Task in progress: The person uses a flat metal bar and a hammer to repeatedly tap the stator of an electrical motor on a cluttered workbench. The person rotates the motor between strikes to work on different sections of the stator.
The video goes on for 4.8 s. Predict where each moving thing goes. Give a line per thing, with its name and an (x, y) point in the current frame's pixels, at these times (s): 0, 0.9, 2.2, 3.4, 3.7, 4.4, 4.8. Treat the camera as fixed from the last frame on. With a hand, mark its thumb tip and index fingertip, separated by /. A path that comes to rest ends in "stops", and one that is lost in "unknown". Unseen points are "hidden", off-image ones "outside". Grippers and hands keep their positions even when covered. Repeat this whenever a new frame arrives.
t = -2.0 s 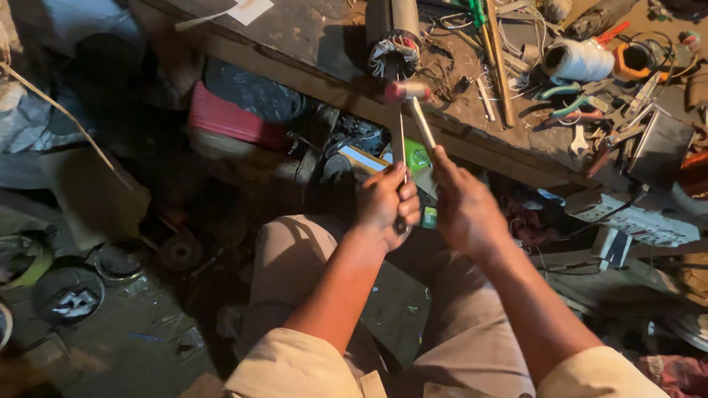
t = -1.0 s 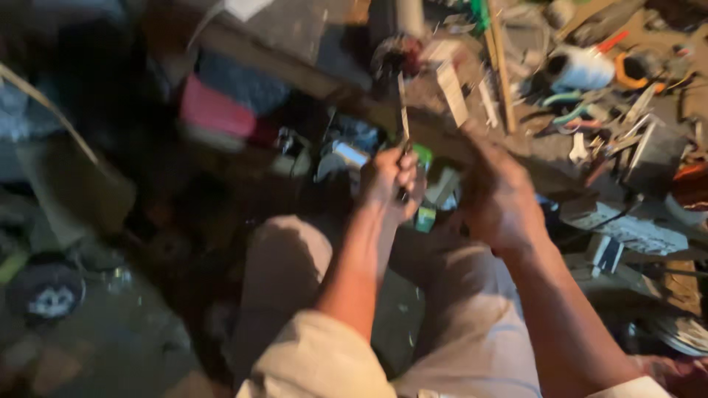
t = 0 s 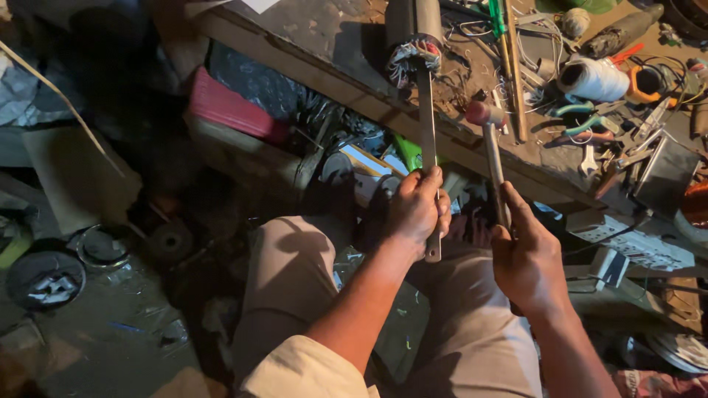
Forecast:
flat metal bar: (428, 157) (426, 150) (418, 137) (430, 148) (430, 143) (430, 145) (421, 154)
red-faced hammer: (497, 177) (496, 167) (450, 124) (487, 180) (485, 180) (487, 172) (468, 126)
left hand: (437, 170)/(439, 185) (433, 158)/(434, 175) (415, 117)/(418, 139) (436, 155)/(439, 171) (436, 148)/(439, 165) (434, 154)/(436, 168) (420, 163)/(419, 178)
right hand: (498, 229)/(508, 184) (503, 219)/(512, 173) (463, 189)/(459, 134) (495, 226)/(500, 183) (492, 228)/(497, 186) (494, 216)/(500, 172) (472, 187)/(470, 138)

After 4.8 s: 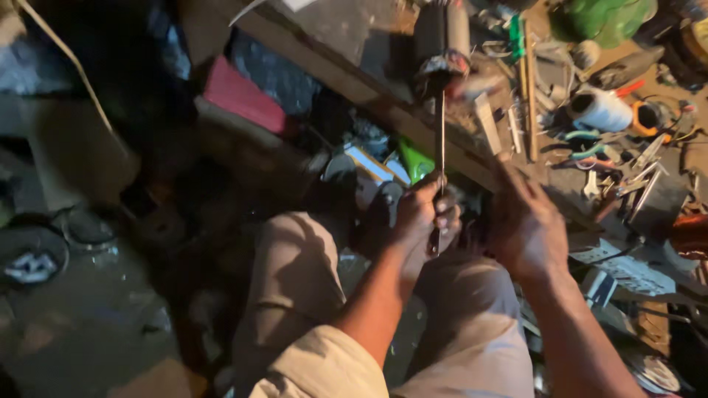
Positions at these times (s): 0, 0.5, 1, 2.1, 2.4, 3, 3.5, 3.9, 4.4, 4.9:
cylindrical motor stator: (442, 40) (442, 40) (442, 40) (437, 53) (451, 63) (434, 60) (434, 54) (430, 39) (447, 50) (440, 55)
flat metal bar: (440, 164) (445, 145) (443, 144) (465, 155) (473, 179) (471, 264) (454, 268) (458, 265) (494, 244) (485, 241)
red-faced hammer: (493, 142) (528, 128) (507, 120) (491, 157) (495, 176) (495, 275) (478, 281) (481, 278) (518, 256) (509, 254)
left hand: (438, 172)/(436, 187) (444, 154)/(448, 168) (434, 143)/(438, 166) (411, 104)/(443, 33) (432, 95)/(467, 45) (436, 67)/(456, 52) (413, 92)/(454, 49) (423, 115)/(455, 87) (438, 123)/(451, 109) (427, 66)/(434, 39)
right hand: (490, 202)/(495, 154) (540, 192)/(548, 141) (503, 196)/(503, 141) (468, 210)/(468, 177) (477, 239)/(476, 201) (493, 349)/(484, 303) (476, 349)/(469, 309) (476, 345)/(473, 306) (511, 325)/(506, 282) (503, 325)/(497, 285)

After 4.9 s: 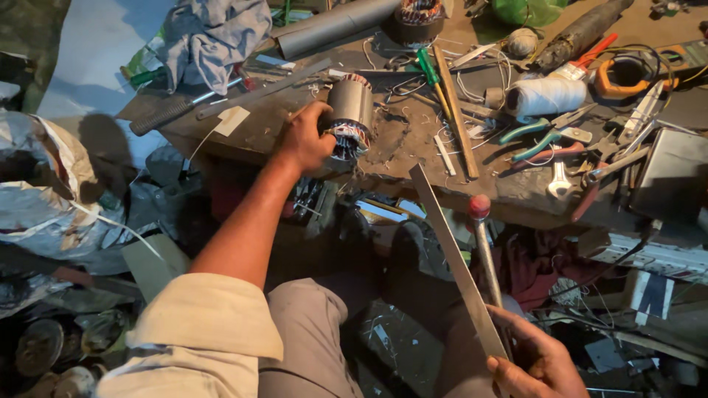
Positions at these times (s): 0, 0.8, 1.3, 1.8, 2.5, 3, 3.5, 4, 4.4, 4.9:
cylindrical motor stator: (350, 111) (331, 112) stops
flat metal bar: (459, 269) (349, 251) (348, 233) (341, 225) (334, 224) (350, 212) (356, 212) (350, 220) (350, 227) (349, 216)
red-faced hammer: (491, 276) (476, 275) (454, 286) (453, 285) (380, 182) (359, 199) (427, 219) (432, 235) (417, 217) (369, 203)
left hand: (329, 131)/(328, 107) (348, 282)/(366, 292) (346, 246)/(354, 260) (343, 230)/(350, 243) (332, 233)/(335, 243) (344, 211)/(352, 219) (358, 214)/(366, 228) (354, 228)/(363, 239) (350, 237)/(355, 247) (347, 217)/(354, 227)
right hand: (496, 364)/(487, 316) (443, 333)/(468, 283) (426, 341)/(443, 289) (432, 347)/(443, 289) (374, 250)/(368, 206) (362, 253)/(344, 205) (407, 260)/(409, 217) (416, 277)/(418, 234) (394, 265)/(396, 223) (370, 263)/(350, 211)

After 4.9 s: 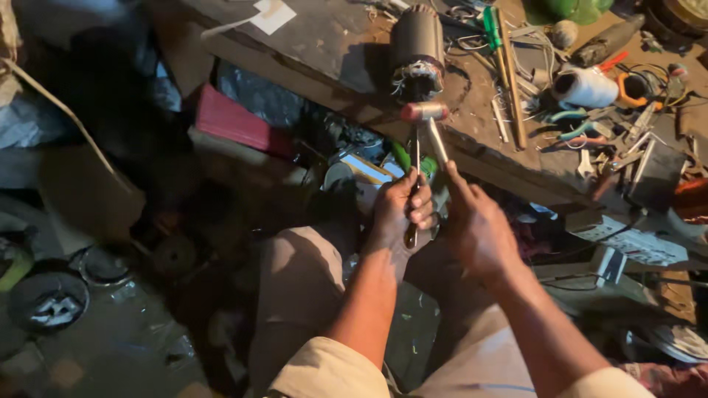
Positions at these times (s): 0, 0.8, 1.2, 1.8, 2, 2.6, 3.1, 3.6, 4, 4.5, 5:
cylindrical motor stator: (417, 49) (417, 49) (417, 49) (417, 49) (422, 59) (427, 65) (425, 55) (419, 60) (399, 58) (403, 58) (395, 51)
flat metal bar: (416, 168) (426, 160) (424, 172) (408, 169) (420, 162) (416, 235) (425, 225) (431, 225) (432, 227) (436, 221) (422, 198)
red-faced hammer: (441, 158) (485, 180) (505, 116) (479, 126) stops
left hand: (412, 168)/(422, 180) (426, 161)/(433, 176) (425, 171)/(430, 186) (372, 129)/(358, 88) (382, 101)/(400, 45) (405, 82)/(430, 49) (423, 68)/(436, 51) (385, 88)/(400, 45) (374, 82)/(376, 35) (380, 96)/(375, 40) (417, 210)/(423, 227)
right hand: (457, 213)/(458, 160) (487, 221)/(493, 178) (506, 140)/(513, 110) (409, 188)/(404, 177) (411, 185)/(409, 171) (424, 302)/(420, 272) (434, 287)/(428, 260) (443, 289)/(437, 264) (444, 288)/(436, 263) (445, 281)/(437, 260) (456, 243)/(453, 238)

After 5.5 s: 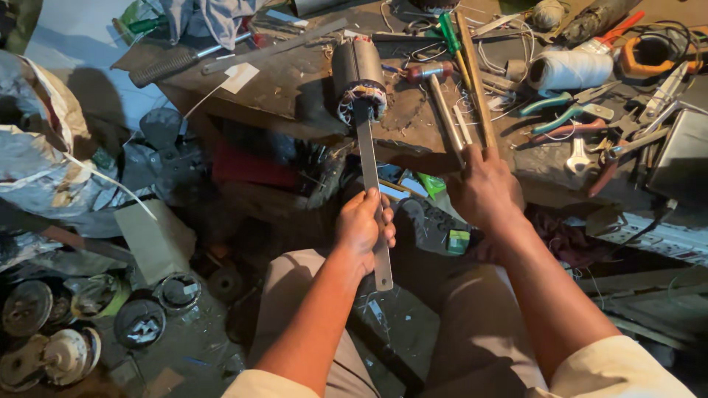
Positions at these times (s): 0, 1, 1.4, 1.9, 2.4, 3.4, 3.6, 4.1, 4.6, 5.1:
flat metal bar: (372, 190) (368, 180) (362, 187) (360, 186) (362, 185) (360, 173) (361, 183) (370, 183) (368, 187) (377, 180)
red-faced hammer: (449, 124) (429, 168) (420, 177) (412, 183) (388, 188) (399, 174) (389, 192) (430, 208) (393, 187) (400, 172)
left hand: (374, 185)/(386, 200) (369, 178)/(378, 193) (365, 182)/(374, 197) (358, 181)/(367, 196) (358, 165)/(365, 181) (354, 160)/(360, 172) (361, 173)/(368, 189) (369, 177)/(379, 195) (368, 178)/(376, 194) (367, 169)/(377, 186)
right hand: (449, 178)/(465, 152) (426, 223)/(440, 177) (423, 234)/(433, 189) (414, 239)/(417, 195) (411, 234)/(407, 189) (408, 232)/(406, 188) (405, 242)/(401, 200) (436, 258)/(440, 215) (411, 240)/(407, 196) (410, 233)/(406, 188)

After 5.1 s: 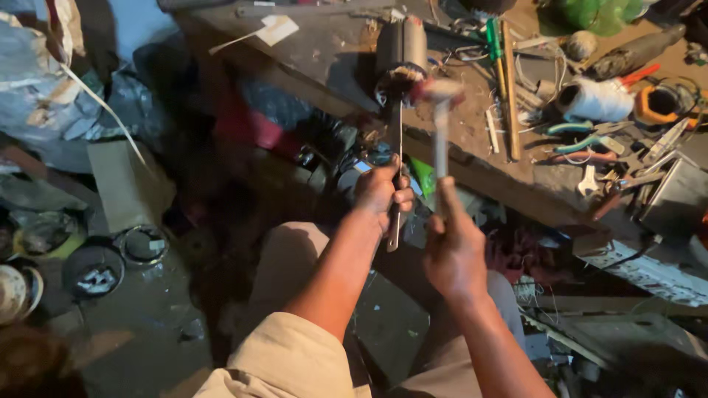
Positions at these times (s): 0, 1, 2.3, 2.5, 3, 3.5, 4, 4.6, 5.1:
flat metal bar: (398, 168) (408, 173) (396, 141) (393, 146) (407, 176) (406, 169) (402, 153) (405, 128) (402, 181)
red-faced hammer: (441, 160) (465, 181) (443, 122) (427, 143) (453, 169) (465, 181) (449, 123) (431, 121) (442, 173)
left hand: (391, 156)/(398, 173) (408, 170)/(414, 186) (390, 125)/(395, 140) (390, 118)/(395, 134) (403, 173)/(408, 185) (407, 161)/(411, 177) (398, 143)/(402, 159) (400, 123)/(402, 135) (398, 174)/(403, 195)
right hand: (440, 218)/(448, 176) (468, 238)/(478, 197) (439, 188)/(439, 148) (436, 195)/(436, 153) (460, 226)/(464, 186) (468, 232)/(477, 193) (446, 190)/(449, 143) (437, 189)/(429, 146) (449, 224)/(448, 183)

